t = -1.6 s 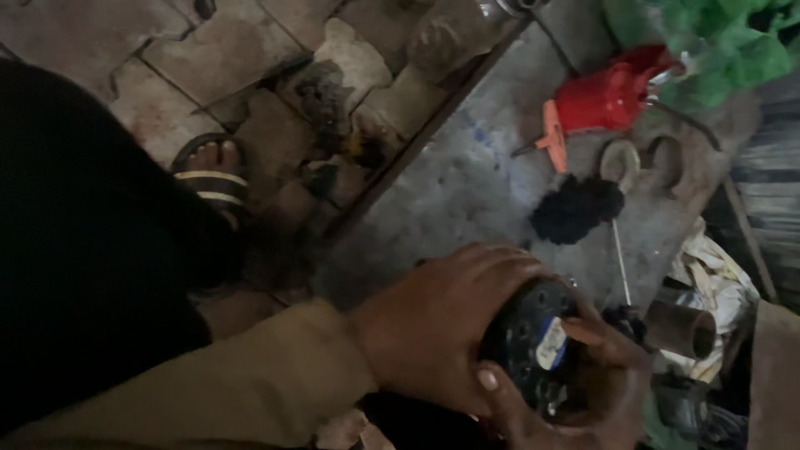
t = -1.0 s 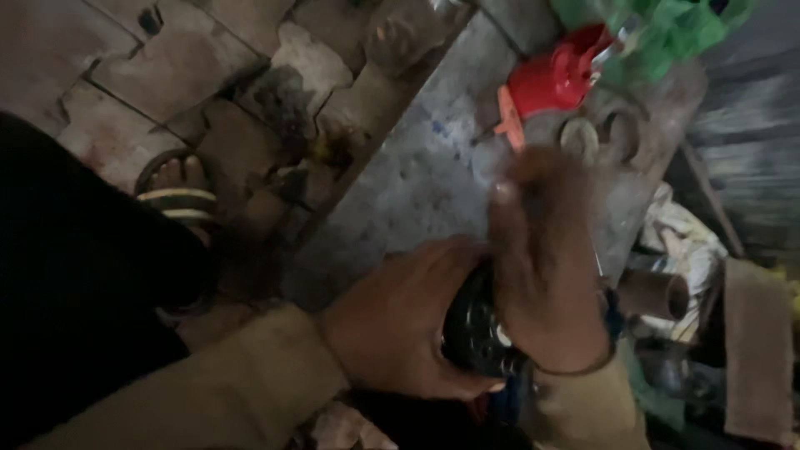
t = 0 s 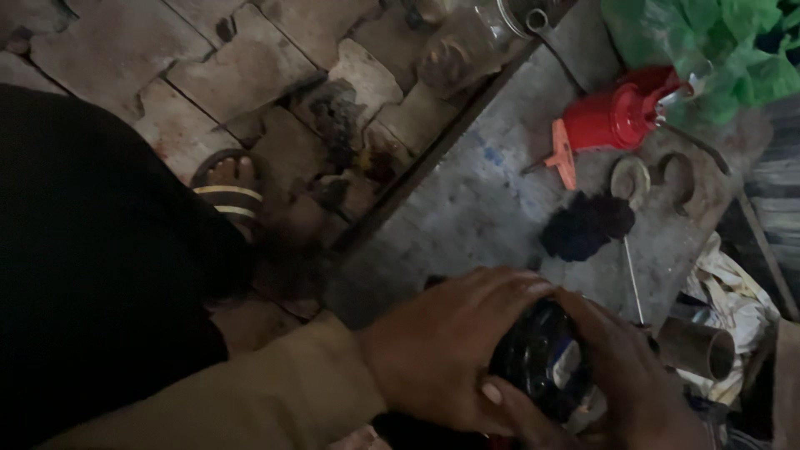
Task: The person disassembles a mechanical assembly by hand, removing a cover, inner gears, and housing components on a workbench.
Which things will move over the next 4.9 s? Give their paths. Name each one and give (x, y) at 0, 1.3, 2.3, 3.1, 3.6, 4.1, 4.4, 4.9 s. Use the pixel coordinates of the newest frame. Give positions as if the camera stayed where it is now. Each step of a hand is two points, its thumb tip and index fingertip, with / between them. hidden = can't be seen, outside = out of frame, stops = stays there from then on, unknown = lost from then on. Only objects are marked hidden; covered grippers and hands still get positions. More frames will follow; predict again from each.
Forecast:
hex-head bolt with washer: hidden (518, 392) (527, 391) (527, 399) (540, 402) (532, 405) (531, 398) hidden
left hand: (525, 421)/(537, 290) (532, 436)/(569, 307) (524, 435)/(563, 309) (531, 442)/(564, 308) (533, 442)/(566, 310) (529, 443)/(568, 308) (529, 442)/(564, 296) (526, 438)/(568, 307)
right hand: (508, 403)/(570, 307) (518, 416)/(534, 397) (527, 410)/(534, 399) (530, 422)/(536, 414) (527, 418)/(541, 401) (532, 436)/(535, 416) (533, 426)/(533, 415) (531, 413)/(540, 396)

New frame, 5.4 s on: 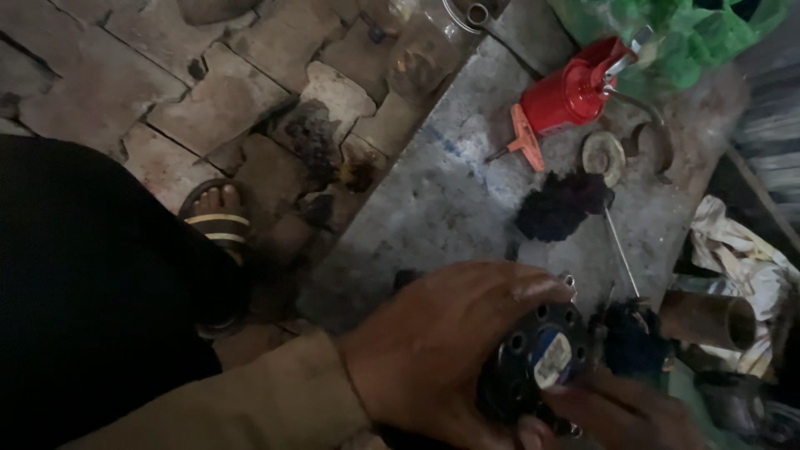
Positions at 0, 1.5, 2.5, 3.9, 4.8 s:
round black end cover with label: (535, 364) (422, 195) (467, 330) (598, 351) (575, 233)
hex-head bolt with washer: hidden hidden hidden (606, 304) (558, 195)
left hand: (523, 439)/(550, 290) (371, 167)/(446, 182) (469, 315)/(486, 271) (633, 362)/(627, 307) (586, 228)/(539, 174)
right hand: (545, 426)/(562, 400) (442, 364)/(499, 299) (504, 384)/(519, 292) (565, 392)/(623, 350) (412, 381)/(498, 347)

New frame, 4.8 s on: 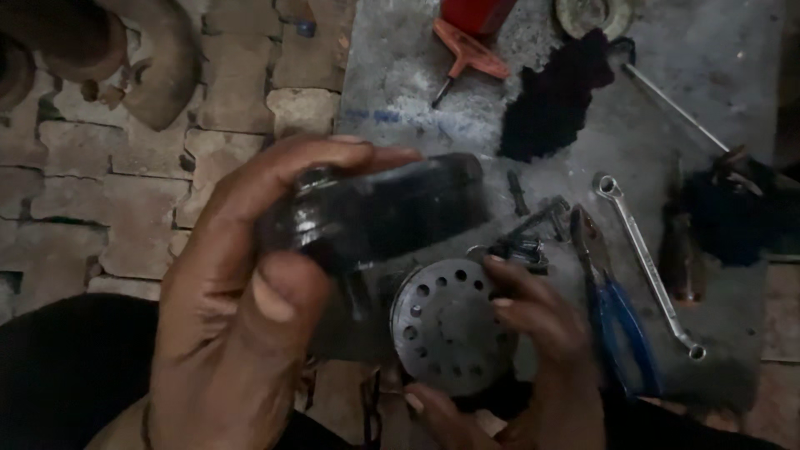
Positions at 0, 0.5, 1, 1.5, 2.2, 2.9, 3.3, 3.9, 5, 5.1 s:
round black end cover with label: (381, 212) (399, 241) (395, 256) (420, 271) (429, 279) (424, 282) (424, 284) (441, 283) (453, 329) (454, 332)
hex-head bolt with washer: (318, 183) (339, 205) (337, 220) (374, 252) (396, 268) (394, 273) (392, 274) (413, 293) (455, 376) (451, 380)
left hand: (280, 250)/(341, 143) (325, 269)/(361, 166) (332, 292)/(356, 184) (364, 315)/(385, 211) (389, 328)/(410, 234) (404, 334)/(413, 237) (395, 344)/(405, 251) (439, 378)/(432, 265) outside/(488, 343) outside/(488, 345)
right hand: (432, 384)/(507, 316) (436, 364)/(498, 311) (436, 375)/(502, 323) (409, 371)/(494, 306) (426, 357)/(494, 312) (438, 367)/(501, 317) (443, 371)/(507, 324) (507, 288)/(491, 240) (531, 381)/(528, 315) (533, 382)/(529, 317)

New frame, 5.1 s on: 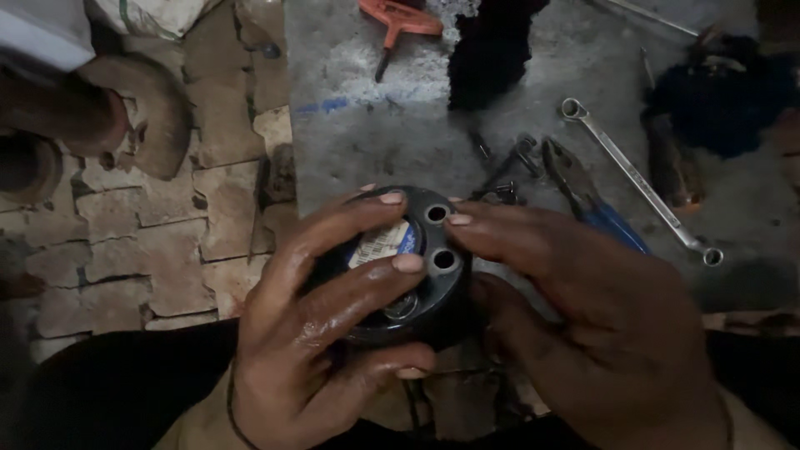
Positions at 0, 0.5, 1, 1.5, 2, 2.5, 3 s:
round black end cover with label: (394, 262) (413, 263) (403, 262) (413, 264) (399, 272) stops
hex-head bolt with washer: (400, 307) (426, 314) (405, 311) (436, 318) (412, 328) (419, 325) (421, 319)
left hand: (437, 370)/(413, 260) (450, 366)/(439, 273) (437, 365)/(417, 275) (454, 366)/(444, 282) (432, 353)/(425, 273) (435, 348)/(378, 192) (436, 348)/(369, 189)
right hand: (494, 298)/(470, 233) (492, 287)/(472, 234) (484, 296)/(467, 244) (509, 304)/(489, 263) (485, 326)/(446, 271) (501, 312)/(468, 283) (471, 334)/(445, 284)

